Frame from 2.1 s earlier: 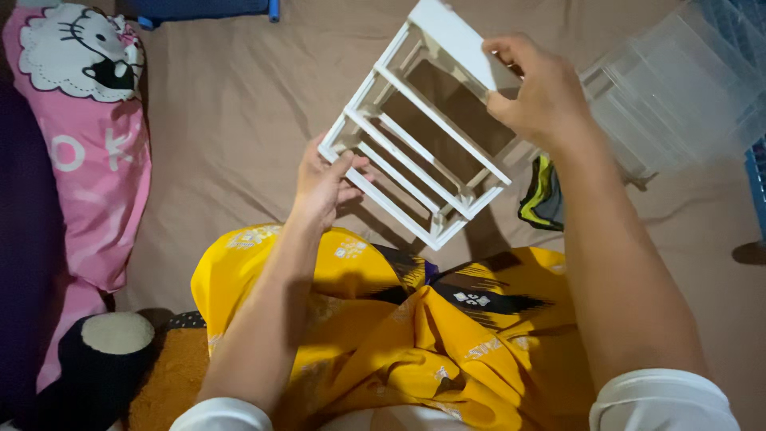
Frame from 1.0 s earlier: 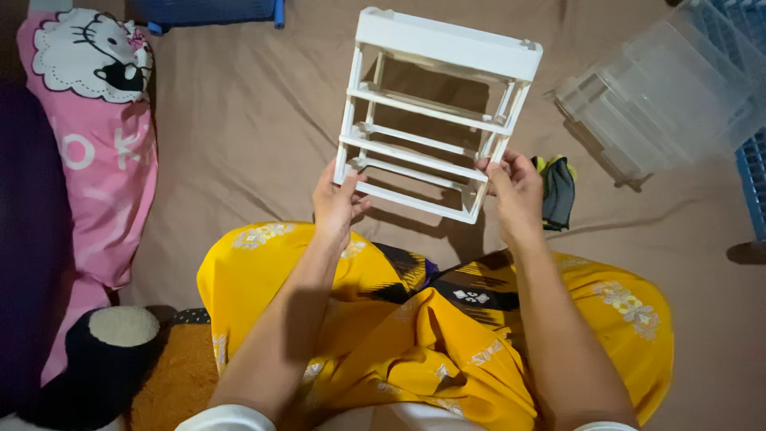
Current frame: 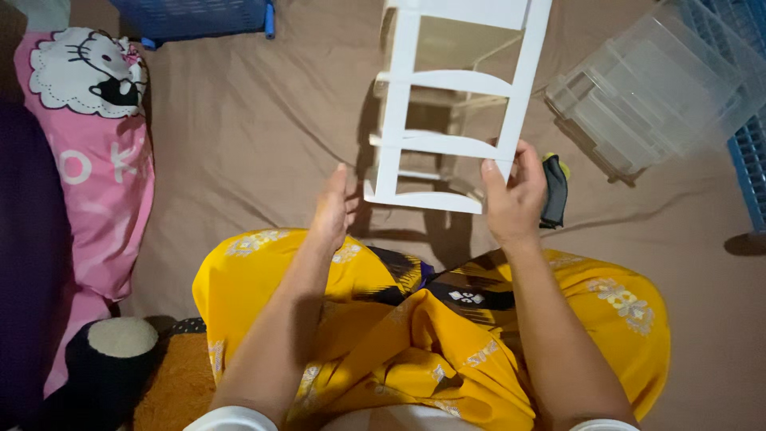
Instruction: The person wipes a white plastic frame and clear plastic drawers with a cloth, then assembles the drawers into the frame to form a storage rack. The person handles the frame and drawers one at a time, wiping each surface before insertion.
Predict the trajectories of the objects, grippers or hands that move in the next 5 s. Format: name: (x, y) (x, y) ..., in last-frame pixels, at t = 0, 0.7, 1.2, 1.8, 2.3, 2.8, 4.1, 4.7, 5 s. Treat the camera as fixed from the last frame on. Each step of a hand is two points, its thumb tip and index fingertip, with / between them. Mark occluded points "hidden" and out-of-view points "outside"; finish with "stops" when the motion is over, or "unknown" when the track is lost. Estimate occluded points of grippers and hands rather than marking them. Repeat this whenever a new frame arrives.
white plastic rack frame: (452, 102) (457, 99) (474, 106) (425, 116) (405, 106) (413, 75) (422, 43) stops
clear plastic drawer: (668, 81) (668, 81) (668, 81) (668, 81) (668, 81) (668, 81) (765, 51) (600, 146) (498, 163)
left hand: (341, 170)/(347, 174) (393, 196)/(381, 149) (373, 179)/(383, 169) (375, 167)/(380, 161) (397, 171)/(395, 160) (346, 134)/(333, 115) (423, 168)/(429, 167) (392, 154)/(405, 148) (394, 169)/(391, 156)
right hand: (488, 161)/(495, 146) (485, 164)/(495, 147) (511, 163)/(504, 159) (502, 161)/(516, 144) (464, 156)/(462, 148) (480, 97)/(465, 112) (663, 120)/(671, 105) (561, 223)/(556, 215) (505, 221)/(493, 211)

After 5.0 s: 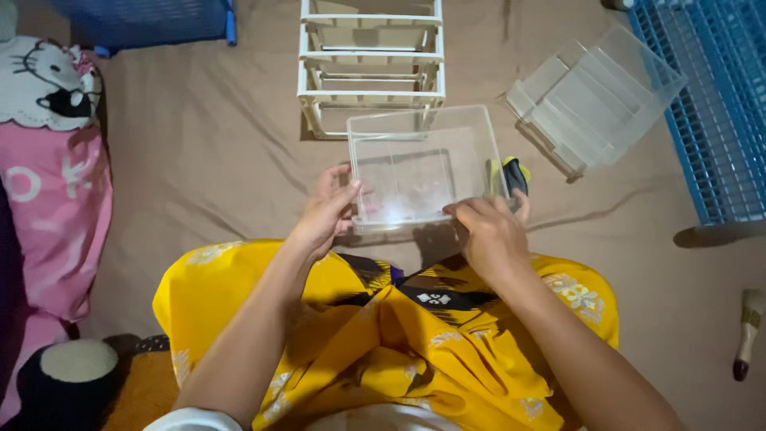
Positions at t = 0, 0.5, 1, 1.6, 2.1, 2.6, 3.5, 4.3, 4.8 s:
clear plastic drawer: (429, 168) (398, 140) (386, 158) (368, 167) (407, 189) (411, 196) (379, 175) (397, 192) (389, 187)
yellow-green and grey cloth: (510, 182) (510, 182) (510, 182) (505, 143) (404, 167) (369, 185) (409, 201) (392, 168) (427, 156)
left hand: (354, 179)/(353, 168) (343, 150)/(345, 133) (334, 188)/(340, 172) (323, 188)/(331, 181) (354, 199)/(355, 179) (355, 202)/(360, 179) (325, 179)/(333, 167) (349, 194)/(341, 170) (350, 193)/(331, 161)
right hand: (460, 224)/(448, 215) (449, 197)/(429, 187) (513, 146)/(522, 143) (504, 151)/(518, 131) (405, 184)/(416, 148) (377, 204)/(365, 171) (420, 211)/(418, 192) (401, 189)/(399, 164) (435, 166)/(434, 143)

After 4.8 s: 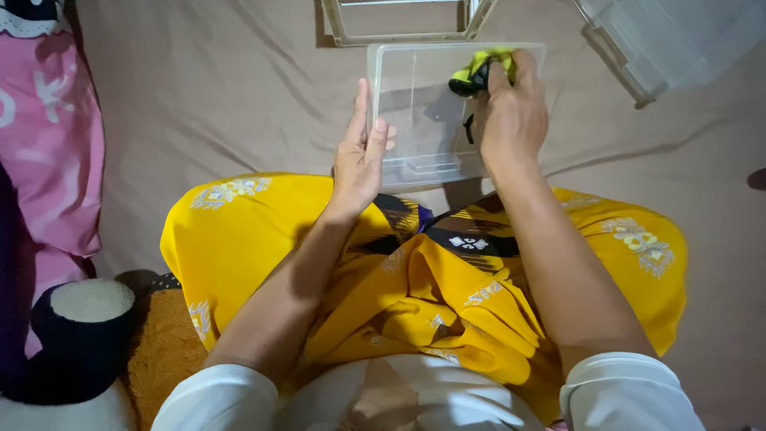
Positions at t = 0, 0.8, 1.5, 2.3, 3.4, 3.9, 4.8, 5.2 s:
clear plastic drawer: (455, 114) (428, 95) (449, 90) (443, 96) (463, 134) (451, 118) (419, 92) (451, 123)
yellow-green and grey cloth: (481, 77) (446, 133) (404, 146) (438, 112) (429, 106) (484, 79) (482, 110) (542, 103)
left hand: (384, 123)/(361, 83) (360, 114)/(330, 80) (366, 119)/(375, 100) (365, 118)/(376, 108) (389, 129)/(384, 107) (374, 122)/(373, 105) (344, 104)/(351, 94) (358, 111)/(392, 131)
right hand: (489, 90)/(492, 59) (451, 139)/(457, 121) (415, 169)/(408, 147) (450, 135)/(447, 109) (437, 98)/(431, 84) (479, 99)/(489, 61) (492, 112)/(492, 88) (553, 77)/(542, 74)

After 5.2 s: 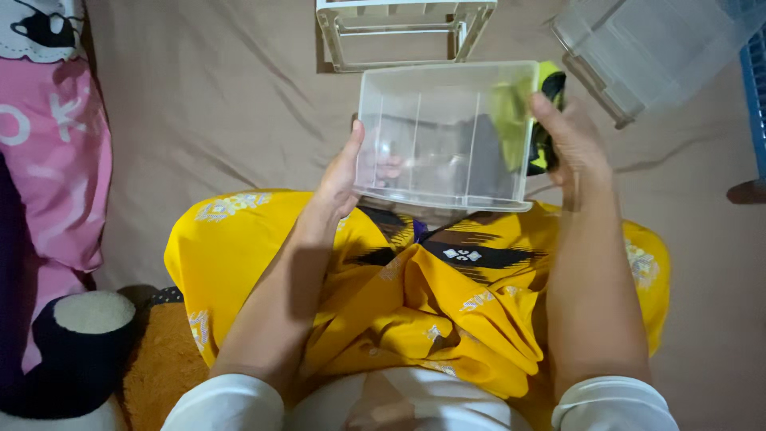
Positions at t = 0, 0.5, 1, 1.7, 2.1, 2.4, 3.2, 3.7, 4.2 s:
clear plastic drawer: (445, 136) (448, 137) (430, 116) (428, 118) (434, 125) (443, 124) (422, 129) (434, 132) (425, 137)
yellow-green and grey cloth: (533, 117) (532, 120) (445, 118) (426, 108) (516, 101) (428, 124) (409, 126) (525, 96) (472, 103)
left hand: (355, 125)/(389, 144) (441, 208)/(437, 162) (368, 144)/(388, 137) (373, 143)/(390, 138) (364, 135)/(378, 136) (364, 147)/(386, 131) (352, 135)/(358, 154) (348, 127)/(354, 143) (376, 139)/(372, 146)
right hand: (542, 93)/(532, 90) (514, 101)/(539, 97) (454, 153)/(459, 111) (441, 146)/(426, 114) (507, 110)/(510, 80) (444, 151)/(445, 115) (426, 159)/(420, 125) (519, 94)/(526, 61) (478, 107)/(471, 89)

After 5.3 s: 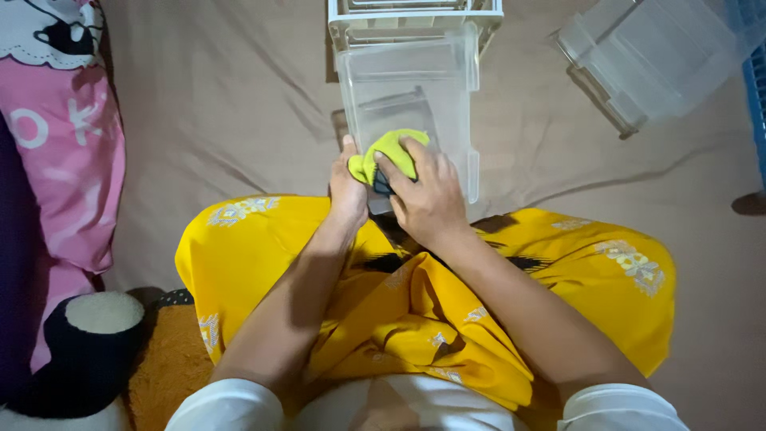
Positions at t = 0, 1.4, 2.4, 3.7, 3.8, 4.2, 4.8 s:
clear plastic drawer: (409, 120) (397, 117) (435, 126) (429, 153) (435, 155) (452, 168) (434, 150)
yellow-green and grey cloth: (387, 158) (464, 150) (545, 117) (494, 117) (474, 126) (426, 142) (382, 192)
left hand: (353, 138)/(373, 143) (328, 138)/(345, 163) (409, 178)/(386, 171) (355, 140)/(359, 127) (363, 145)/(364, 128) (386, 158)/(381, 131) (368, 146)/(363, 122)
right hand: (402, 186)/(388, 151) (470, 146)/(472, 127) (556, 114)/(554, 92) (493, 132)/(513, 111) (475, 138)/(495, 113) (427, 160)/(439, 137) (379, 212)/(381, 197)

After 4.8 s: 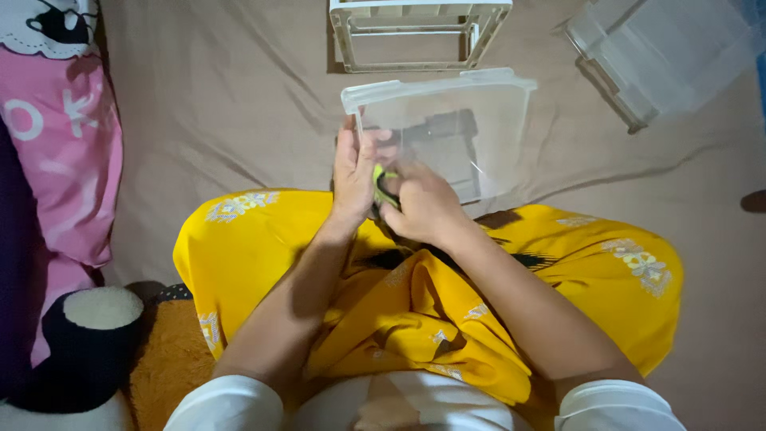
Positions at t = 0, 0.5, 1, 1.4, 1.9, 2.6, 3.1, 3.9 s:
yellow-green and grey cloth: (384, 187) (459, 117) (449, 123) (460, 117) (459, 137) (466, 126) (436, 176) (385, 153)
left hand: (370, 140)/(365, 114) (351, 127)/(353, 107) (366, 140)/(367, 120) (376, 140)/(371, 119) (388, 143)/(368, 109) (378, 137)/(361, 105) (362, 133)/(355, 106) (373, 138)/(367, 111)
right hand: (381, 207)/(383, 191) (456, 146)/(468, 114) (450, 143)/(459, 104) (462, 150)/(465, 105) (472, 156)/(470, 121) (485, 145)/(469, 125) (441, 196)/(445, 184) (384, 134)/(381, 129)

